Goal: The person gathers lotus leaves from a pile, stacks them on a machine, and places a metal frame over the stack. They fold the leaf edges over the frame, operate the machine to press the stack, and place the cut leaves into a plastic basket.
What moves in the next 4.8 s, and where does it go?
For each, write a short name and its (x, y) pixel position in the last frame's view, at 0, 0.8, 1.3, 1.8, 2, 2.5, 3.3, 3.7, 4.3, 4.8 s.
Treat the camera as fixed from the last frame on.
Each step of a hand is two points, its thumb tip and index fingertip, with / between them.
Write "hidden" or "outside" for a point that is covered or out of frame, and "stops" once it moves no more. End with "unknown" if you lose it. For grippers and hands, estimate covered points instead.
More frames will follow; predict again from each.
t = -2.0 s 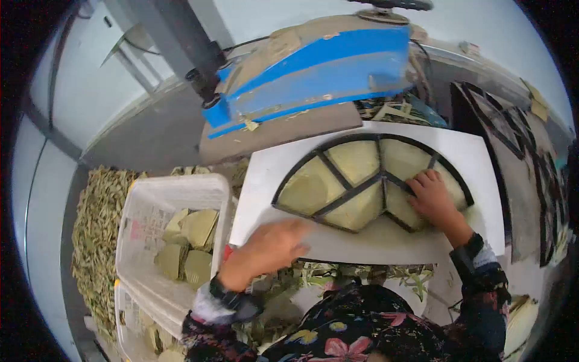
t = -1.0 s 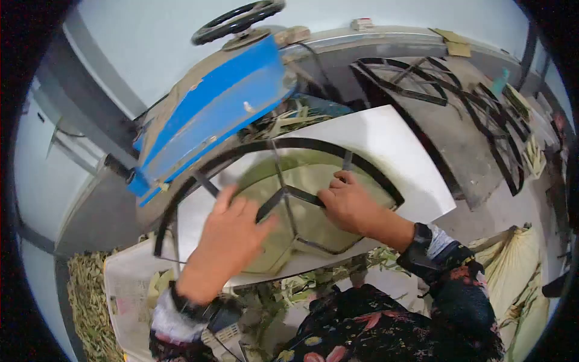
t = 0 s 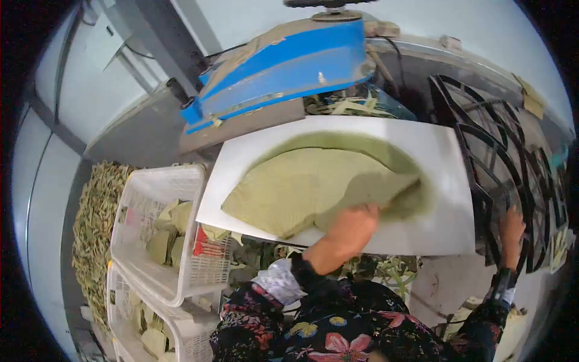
stack of trimmed lotus leaf pieces: (308, 188) (289, 191) (277, 213) (144, 212) (162, 213) (166, 209) hidden hidden hidden hidden
stack of large fan-shaped lotus leaves: hidden hidden hidden hidden hidden hidden (485, 349) (488, 349) (495, 340) hidden
left hand: (362, 219)/(362, 213) (255, 247)/(261, 244) (226, 246)/(221, 233) (137, 226)/(131, 219) (151, 227)/(147, 221) (143, 213)/(143, 208) (407, 345)/(414, 337) (493, 318)/(496, 306) (510, 316)/(507, 312) outside/(505, 349)
right hand: (504, 217)/(513, 206) (282, 154)/(286, 141) (301, 195)/(299, 179) (315, 195)/(313, 180) (308, 195)/(305, 181) (283, 245)/(281, 229) outside outside (463, 346)/(478, 343) outside

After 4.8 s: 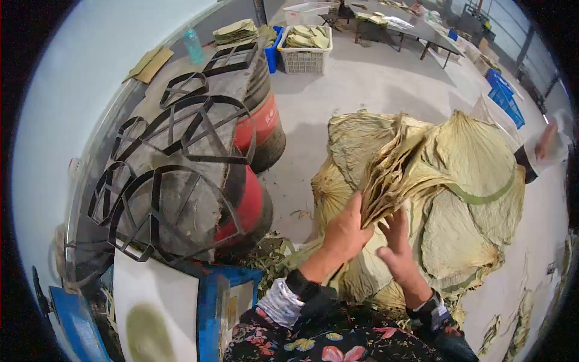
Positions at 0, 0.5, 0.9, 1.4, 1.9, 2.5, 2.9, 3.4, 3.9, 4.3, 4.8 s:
stack of large fan-shaped lotus leaves: (398, 176) (395, 262) (375, 280) (209, 348) outside outside outside outside outside outside outside
left hand: (374, 226)/(364, 195) (348, 324)/(350, 276) (348, 320)/(346, 307) outside outside unknown
right hand: (379, 247)/(399, 205) (418, 322)/(417, 300) (370, 335)/(357, 326) outside outside/(168, 352) outside/(144, 357) (142, 358)/(136, 345) (142, 343)/(135, 335) (153, 338)/(143, 334) (155, 345)/(144, 341) (137, 340)/(130, 326)

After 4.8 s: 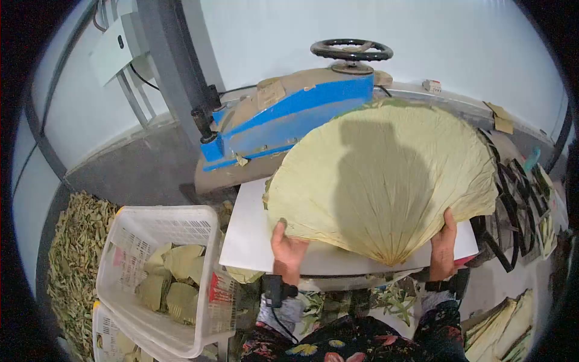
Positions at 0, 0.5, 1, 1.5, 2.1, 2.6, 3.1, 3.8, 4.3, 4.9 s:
black fan-shaped metal cutting frame: (500, 222) (500, 222) (500, 222) (500, 222) (500, 222) (500, 222) (500, 222) (500, 222) (488, 193) (466, 187)
stack of large fan-shaped lotus leaves: (382, 181) (382, 187) (374, 193) (385, 180) (383, 176) (364, 218) (355, 211) (350, 211) (345, 216) (345, 216)
left hand: (283, 222)/(291, 206) (294, 240)/(284, 219) (300, 244)/(284, 225) (295, 227)/(280, 211) (296, 229)/(286, 217) (282, 232)/(279, 222) (276, 211)/(274, 204) (372, 263)/(375, 242) stops
right hand: (449, 207)/(442, 195) (457, 213)/(453, 198) (441, 228)/(445, 210) (451, 218)/(449, 201) (447, 216)/(443, 201) (433, 228)/(432, 216) (402, 223)/(402, 217) (406, 221)/(407, 213) (485, 213)/(496, 204) (490, 214)/(493, 207)

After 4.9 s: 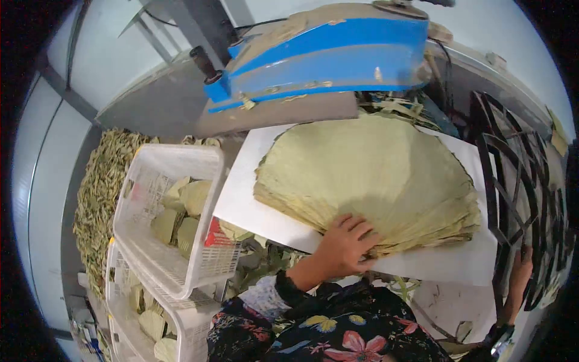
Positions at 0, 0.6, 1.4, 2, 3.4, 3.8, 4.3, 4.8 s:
black fan-shaped metal cutting frame: (509, 208) (339, 174) (392, 171) (393, 170) (365, 170) stops
left hand: (371, 259)/(377, 236) (368, 260)/(371, 241) (371, 259)/(378, 238) (365, 261)/(377, 238) (321, 258)/(325, 248) (329, 232)/(336, 236) (332, 226)/(337, 232) (330, 235)/(339, 231)
right hand: (519, 250)/(525, 243) (401, 193)/(405, 182) (399, 180)/(397, 169) (399, 176)/(399, 169) (350, 236)/(358, 230) (362, 227)/(364, 225) (359, 232)/(367, 229) (352, 242)/(357, 231)

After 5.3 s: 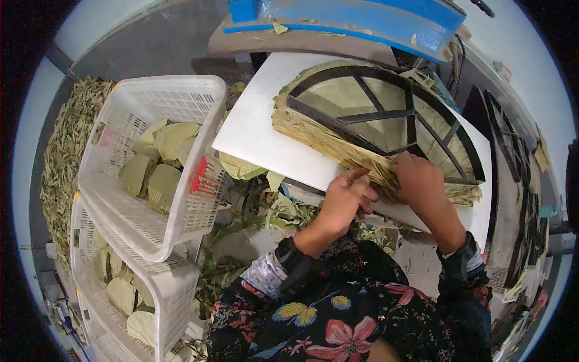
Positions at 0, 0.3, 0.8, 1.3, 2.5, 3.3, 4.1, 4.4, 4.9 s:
black fan-shaped metal cutting frame: (400, 116) (400, 114) (398, 116) (398, 116) (398, 116) (396, 112) (397, 112) (399, 111) (440, 120)
left hand: (367, 178)/(369, 173) (375, 163)/(378, 171) (375, 168)/(378, 172) (362, 187)/(362, 171) (362, 200)/(366, 185) (362, 203)/(369, 180) (355, 207)/(362, 183) (358, 207)/(364, 185) (435, 183)/(442, 163)
right hand: (401, 168)/(404, 168) (399, 165)/(405, 164) (390, 182)/(397, 172) (386, 185)/(395, 175) (383, 183)/(391, 175) (384, 168)/(391, 168) (392, 175)/(398, 163) (392, 176)/(398, 164) (423, 219)/(432, 197)

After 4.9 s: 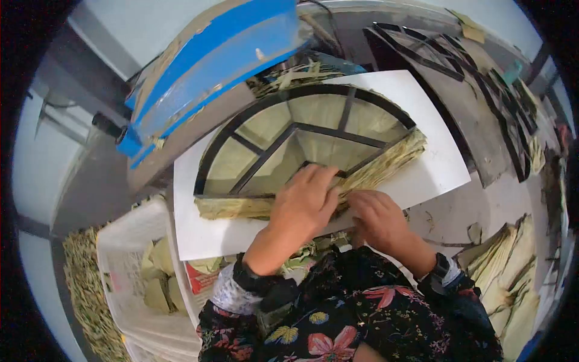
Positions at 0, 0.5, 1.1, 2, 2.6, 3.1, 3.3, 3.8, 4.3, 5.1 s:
black fan-shaped metal cutting frame: (297, 134) (318, 132) (322, 131) (328, 131) (325, 134) (324, 131) (325, 130) (323, 131) (325, 131) (322, 126)
stack of large fan-shaped lotus leaves: (303, 152) (332, 151) (341, 146) (346, 145) (347, 147) (346, 144) (347, 144) (345, 145) (345, 144) (335, 140)
left hand: (335, 192)/(332, 168) (360, 174)/(358, 161) (361, 171)/(362, 148) (366, 171)/(369, 152) (364, 174)/(365, 155) (362, 167)/(362, 154) (364, 166)/(364, 156) (366, 171)/(365, 148) (365, 171)/(366, 150) (357, 200)/(352, 164)
right hand: (360, 220)/(351, 198) (396, 206)/(397, 190) (392, 194)/(392, 172) (391, 189)/(390, 177) (397, 193)/(398, 177) (395, 191)/(394, 181) (397, 189)/(396, 179) (396, 188)/(393, 172) (396, 188)/(395, 177) (389, 191)/(389, 180)

